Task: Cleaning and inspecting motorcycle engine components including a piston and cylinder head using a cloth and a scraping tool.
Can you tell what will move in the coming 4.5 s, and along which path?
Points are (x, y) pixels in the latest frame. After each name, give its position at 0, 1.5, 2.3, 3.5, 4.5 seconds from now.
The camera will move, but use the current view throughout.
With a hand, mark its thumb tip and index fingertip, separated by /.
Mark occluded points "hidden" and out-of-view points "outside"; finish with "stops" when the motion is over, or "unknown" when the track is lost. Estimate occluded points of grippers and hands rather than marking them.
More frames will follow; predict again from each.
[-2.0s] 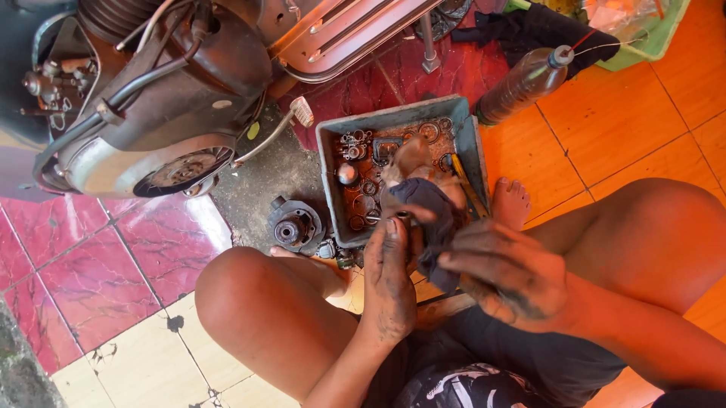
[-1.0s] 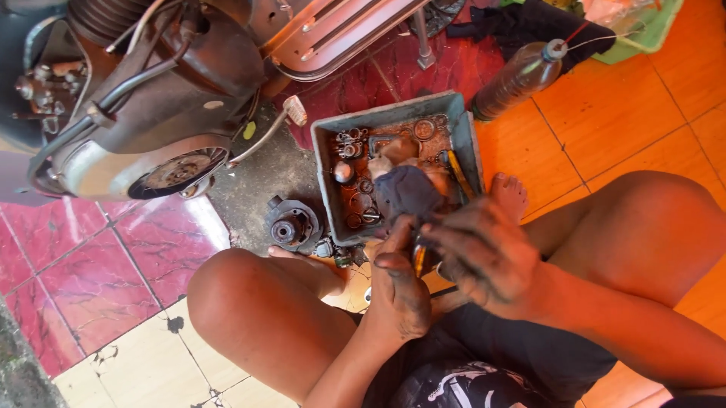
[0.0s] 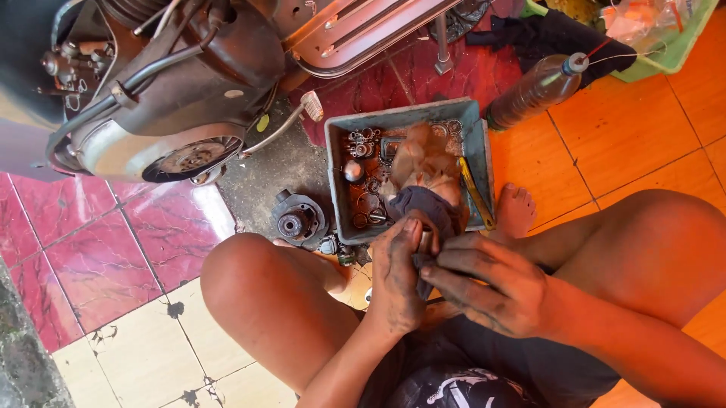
dark stained cloth rag: (422, 202) (599, 168) (501, 154) stops
steel piston pin: (425, 240) (347, 255) (357, 242) (419, 261) (627, 259)
left hand: (411, 220)/(430, 252) (332, 240)/(337, 239) (356, 251)/(352, 237) (416, 260)/(401, 229) (351, 184)/(350, 159)
right hand: (448, 300)/(428, 266) (677, 159)/(687, 164) (535, 227)/(536, 205) (420, 268)/(408, 252) (640, 259)/(618, 241)

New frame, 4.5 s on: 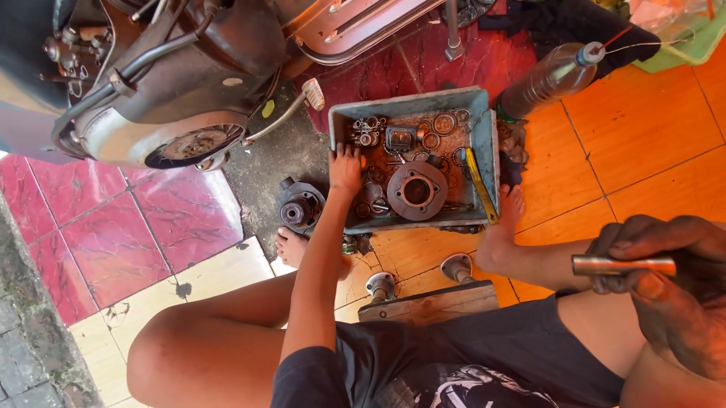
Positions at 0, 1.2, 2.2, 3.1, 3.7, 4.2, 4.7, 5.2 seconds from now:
steel piston pin: (624, 266) (463, 235) (470, 234) (468, 236) (469, 233) (439, 216) (403, 198) (400, 193)
metal piston: (358, 162) (365, 202) (329, 223) (363, 224) (333, 226) (281, 231) (236, 254) (235, 255)
left hand: (356, 174)/(357, 148) (328, 195)/(360, 173) (314, 212)/(353, 190) (328, 220)/(336, 179) (307, 205)/(358, 195) (240, 233)/(281, 189) (208, 260)/(228, 216) (217, 261)/(225, 223)
right hand: (637, 268)/(616, 247) (473, 245)/(473, 223) (475, 242)/(476, 223) (473, 249)/(481, 221) (471, 244)/(471, 217) (444, 230)/(420, 215) (393, 205)/(399, 198) (382, 224)/(385, 225)

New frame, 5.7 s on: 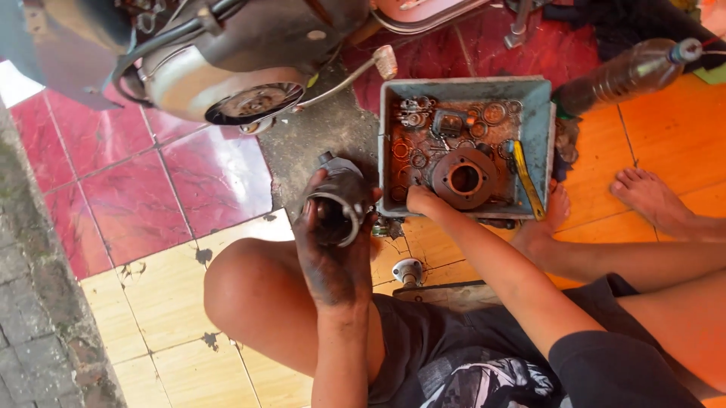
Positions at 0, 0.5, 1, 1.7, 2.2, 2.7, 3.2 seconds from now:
steel piston pin: (463, 164) (470, 151) (560, 193) (509, 195) (519, 228) (467, 227) (464, 192)
metal piston: (338, 209) (374, 200) (453, 205) (473, 244) (454, 226) (424, 201) (409, 189)
small needle bearing: (440, 167) (444, 157) (491, 188) hidden hidden hidden hidden
left hand: (309, 207)/(320, 170) (343, 190)/(349, 175) (433, 196)/(412, 172) (455, 175)/(474, 186) (409, 168)/(430, 192) (364, 169)/(417, 164) (375, 183)/(378, 187)
right hand: (411, 209)/(413, 205) (449, 151)/(447, 169) (521, 175)/(500, 163) (478, 183)/(470, 173) (528, 253)/(501, 222) (467, 243)/(463, 218) (469, 202)/(455, 184)

